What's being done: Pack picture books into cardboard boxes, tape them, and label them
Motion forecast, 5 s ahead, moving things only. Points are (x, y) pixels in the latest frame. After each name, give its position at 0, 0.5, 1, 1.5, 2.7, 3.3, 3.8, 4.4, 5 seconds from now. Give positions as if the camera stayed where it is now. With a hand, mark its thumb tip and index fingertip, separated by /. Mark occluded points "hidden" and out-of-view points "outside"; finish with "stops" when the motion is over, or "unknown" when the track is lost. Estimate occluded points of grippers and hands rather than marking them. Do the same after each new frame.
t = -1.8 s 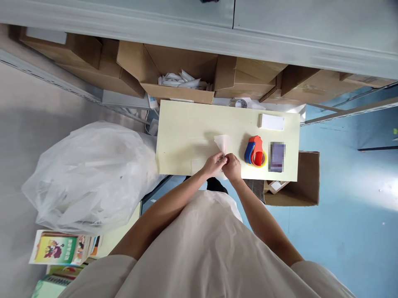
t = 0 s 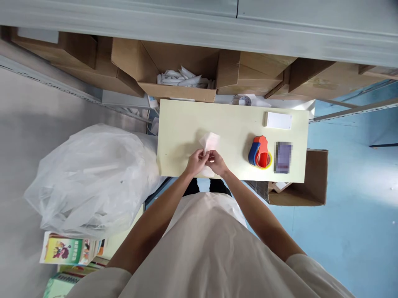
small pink picture book: (210, 147) (206, 151) (206, 151) (200, 147) (171, 116) stops
translucent white wrapping sheet: (210, 147) (206, 152) (205, 152) (200, 147) (170, 118) stops
left hand: (207, 156)/(207, 152) (198, 162)/(193, 155) (203, 165)/(194, 159) (200, 162)/(192, 156) (172, 135)/(167, 129) (179, 182)/(182, 170) (173, 212)/(171, 201) outside outside
right hand: (206, 161)/(208, 156) (212, 163)/(213, 157) (211, 164)/(213, 153) (205, 159)/(207, 148) (178, 133)/(180, 125) (212, 177)/(213, 171) (198, 185)/(197, 180) (137, 296)/(137, 288) outside

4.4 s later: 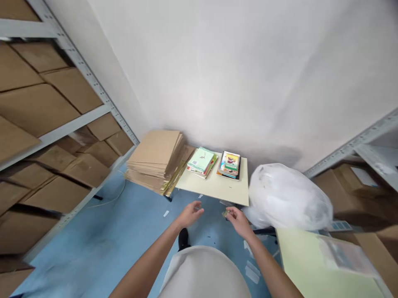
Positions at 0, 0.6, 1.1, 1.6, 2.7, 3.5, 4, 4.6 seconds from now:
brown cardboard box: (155, 148) (159, 150) (159, 150) (159, 157) (216, 213) outside outside outside
left hand: (203, 210)/(202, 204) (149, 168)/(148, 160) (145, 164)/(142, 160) (122, 163)/(123, 163) (208, 176)/(211, 176) outside outside outside
right hand: (227, 214)/(225, 211) (156, 164)/(158, 156) (153, 162)/(153, 156) (149, 170)/(149, 166) (244, 205)/(240, 206) outside outside outside

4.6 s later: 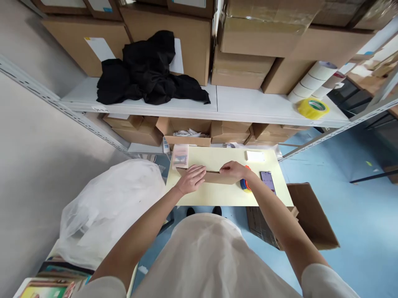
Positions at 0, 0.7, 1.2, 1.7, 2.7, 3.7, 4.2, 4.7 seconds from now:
brown cardboard box: (210, 176) (215, 177) (213, 176) (212, 177) (220, 178) (217, 179) stops
left hand: (202, 180)/(208, 174) (199, 174)/(200, 170) (194, 166)/(184, 166) (191, 173)/(186, 169) (200, 177)/(202, 169) (202, 191)/(203, 177) (201, 181)/(193, 169) (202, 180)/(188, 167)
right hand: (220, 172)/(220, 174) (229, 170)/(231, 172) (228, 170)/(231, 171) (237, 174)/(239, 177) (241, 177)/(243, 177) (237, 196)/(231, 181) (234, 182)/(241, 165) (232, 183)/(232, 163)

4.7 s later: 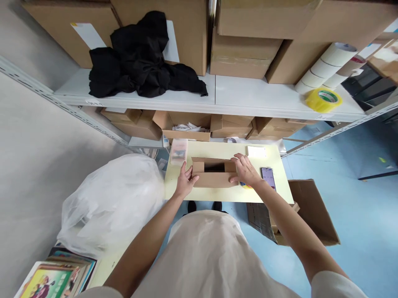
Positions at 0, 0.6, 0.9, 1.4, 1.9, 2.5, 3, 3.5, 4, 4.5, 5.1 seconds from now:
orange and blue tape dispenser: (246, 183) (246, 183) (246, 183) (246, 183) (246, 183) (246, 183) (249, 172) (256, 158) (230, 165) stops
left hand: (198, 176)/(185, 163) (198, 176)/(195, 163) (197, 174)/(196, 162) (216, 186)/(216, 167) (215, 184)/(216, 167) (217, 183)/(216, 167) (214, 174)/(217, 167) (214, 176)/(216, 168) (213, 179)/(216, 170) (214, 159)/(215, 162) (197, 160)/(195, 164)
right hand: (229, 180)/(230, 159) (230, 177)/(232, 164) (224, 181)/(231, 163) (224, 181)/(232, 163) (225, 181)/(229, 164) (226, 180)/(239, 165) (241, 177)/(246, 180) (259, 164)/(259, 170) (236, 156)/(243, 167) (236, 158)/(242, 168) (234, 160)/(240, 168)

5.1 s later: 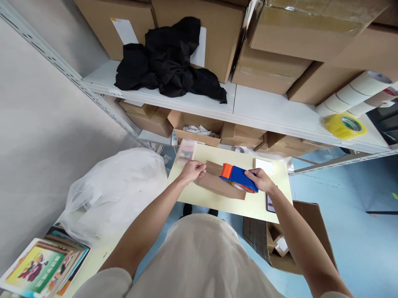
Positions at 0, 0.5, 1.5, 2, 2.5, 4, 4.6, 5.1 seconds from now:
orange and blue tape dispenser: (239, 178) (233, 175) (230, 174) (232, 176) (267, 191) (250, 185) (262, 183) (260, 187)
left hand: (206, 166)/(204, 170) (198, 163)/(194, 166) (197, 181)/(197, 162) (208, 194)/(213, 161) (209, 191)/(214, 162) (237, 199)/(236, 185) (234, 189)/(240, 171) unknown
right hand: (245, 173)/(249, 183) (237, 170)/(244, 180) (233, 170)/(241, 179) (234, 172)/(245, 181) (269, 187)/(275, 195) (243, 180)/(248, 180) (266, 189)/(267, 192) unknown

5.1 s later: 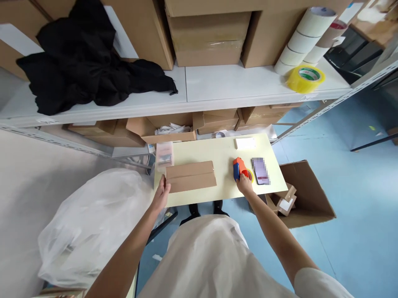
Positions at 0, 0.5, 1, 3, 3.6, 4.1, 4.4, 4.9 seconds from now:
brown cardboard box: (190, 177) (189, 177) (194, 180) (196, 176) stops
orange and blue tape dispenser: (235, 169) (229, 175) stops

